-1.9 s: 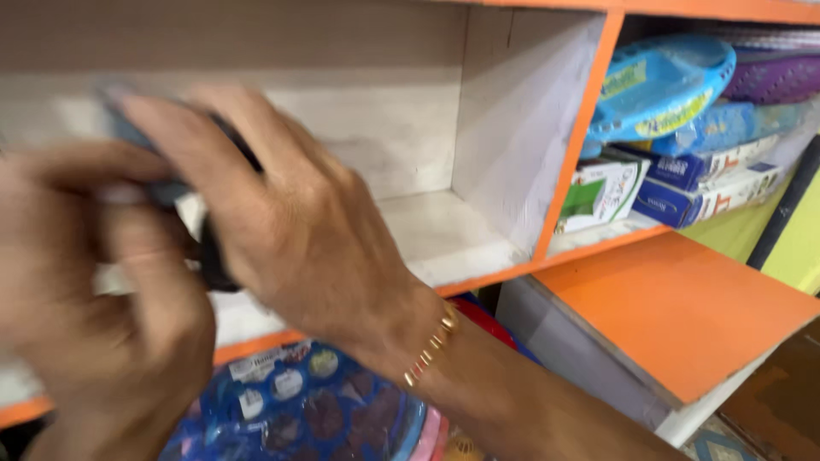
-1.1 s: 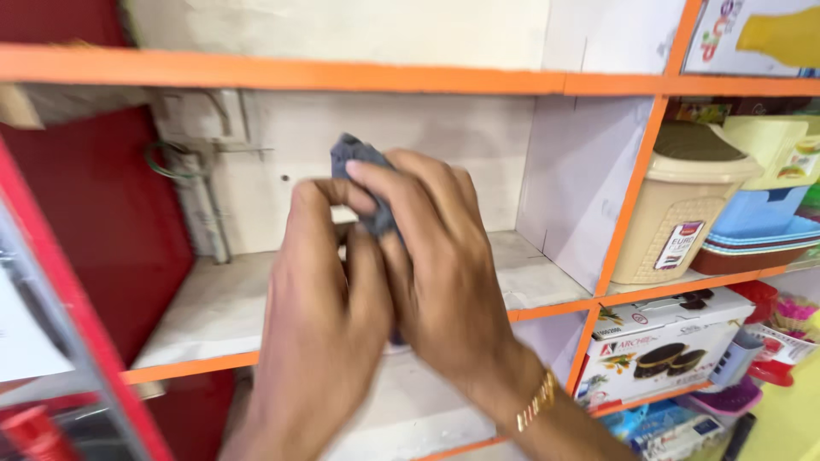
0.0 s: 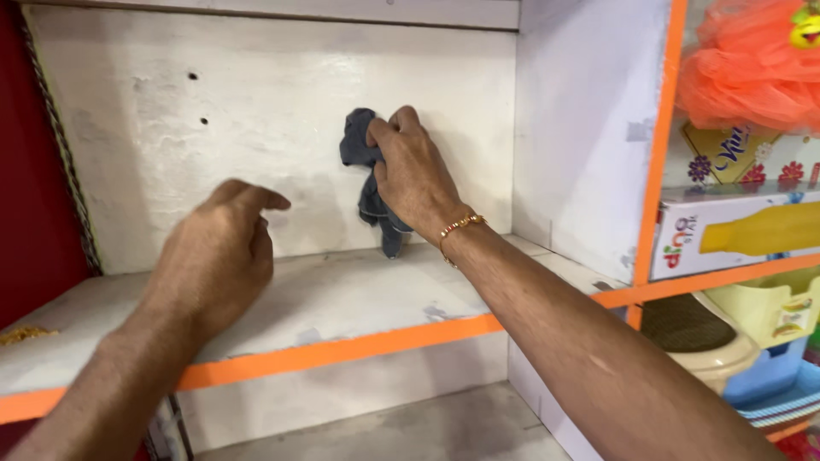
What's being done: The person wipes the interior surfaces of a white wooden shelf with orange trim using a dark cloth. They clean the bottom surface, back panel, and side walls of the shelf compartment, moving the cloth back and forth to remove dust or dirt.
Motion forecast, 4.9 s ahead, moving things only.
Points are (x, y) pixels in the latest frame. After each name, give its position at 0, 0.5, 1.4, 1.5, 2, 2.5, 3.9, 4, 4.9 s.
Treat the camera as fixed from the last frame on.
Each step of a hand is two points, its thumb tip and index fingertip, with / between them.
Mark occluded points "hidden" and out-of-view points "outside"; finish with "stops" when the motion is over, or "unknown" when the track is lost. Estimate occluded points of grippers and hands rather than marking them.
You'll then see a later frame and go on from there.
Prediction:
dark grey cloth: (370, 179) (335, 205) (352, 259) (447, 254) (348, 252) (467, 320) (425, 137) (405, 129) (485, 83)
left hand: (248, 231)/(279, 212) (266, 267)/(284, 252) (303, 245)/(324, 204) (296, 243)/(323, 211) (277, 193)/(286, 196) (489, 287)/(482, 285) (388, 154)/(420, 125) (388, 151)/(413, 116) (483, 128)/(490, 103)
right hand: (388, 170)/(378, 146) (354, 199)/(333, 184) (395, 303)/(368, 260) (468, 286)/(442, 243) (383, 250)/(366, 201) (494, 219)/(466, 194) (472, 223)/(450, 175) (474, 225)/(450, 182) (486, 223)/(473, 163)

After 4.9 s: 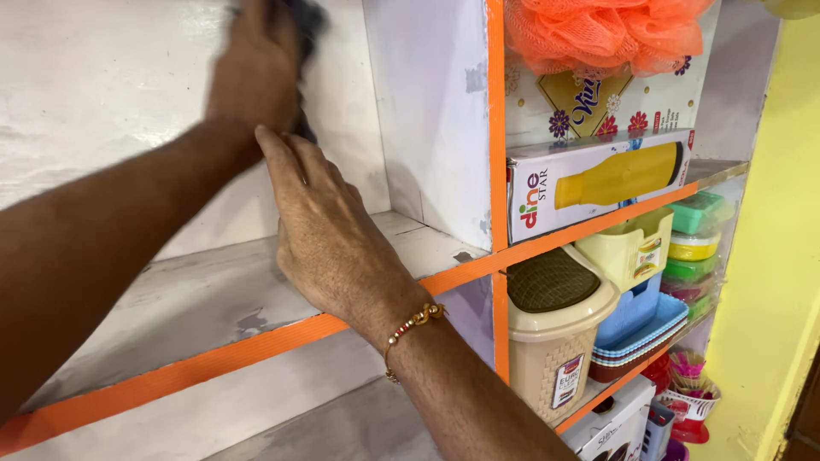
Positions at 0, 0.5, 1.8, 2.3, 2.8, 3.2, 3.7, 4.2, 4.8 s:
dark grey cloth: (300, 45) (362, 86) (172, 327) outside outside outside outside outside (230, 317)
left hand: (311, 102)/(315, 72) (337, 139)/(368, 87) outside outside outside outside outside outside outside
right hand: (303, 220)/(270, 141) (302, 218)/(264, 128) (180, 332)/(175, 333) outside outside outside outside outside (277, 335)/(235, 291)

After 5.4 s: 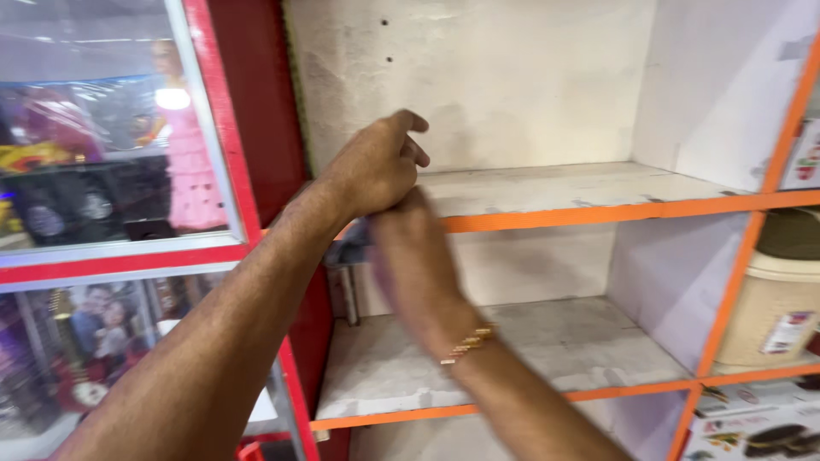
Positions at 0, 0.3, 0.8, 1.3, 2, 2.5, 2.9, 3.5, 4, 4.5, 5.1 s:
dark grey cloth: (351, 243) (357, 250) (614, 206) (534, 249) (497, 210) (538, 204) (528, 237) (485, 234) (419, 251) (383, 299) (361, 289)
left hand: (399, 155)/(416, 126) (440, 141)/(431, 132) (487, 176)/(493, 147) (476, 280)/(493, 270) (426, 296)/(438, 268) (432, 300)/(444, 275) (428, 306)/(442, 289) (422, 310)/(436, 287) (373, 319)/(387, 298) (354, 327)/(362, 301) (344, 324)/(342, 296)
right hand: (385, 231)/(365, 215) (382, 240)/(372, 234) (656, 226)/(620, 193) (545, 273)/(537, 245) (502, 223)/(484, 209) (549, 225)/(532, 207) (546, 248)/(529, 243) (504, 253)/(491, 240) (432, 262)/(419, 245) (411, 303)/(399, 300) (371, 292)/(363, 278)

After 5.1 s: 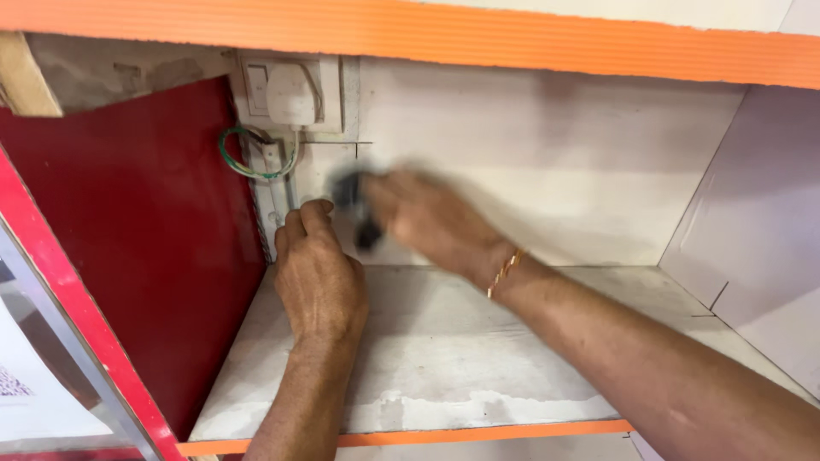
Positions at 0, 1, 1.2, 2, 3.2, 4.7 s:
dark grey cloth: (355, 202) (313, 181) (343, 196) (531, 234) (594, 257) (474, 247)
left hand: (325, 256)/(324, 211) (312, 241)/(309, 197) (317, 240)/(312, 191) (489, 247)/(516, 244) (446, 239)/(476, 238) (372, 256)/(396, 215)
right hand: (371, 209)/(359, 184) (339, 236)/(324, 211) (376, 203)/(359, 184) (564, 254)/(542, 250) (577, 278)/(602, 262) (480, 256)/(476, 220)

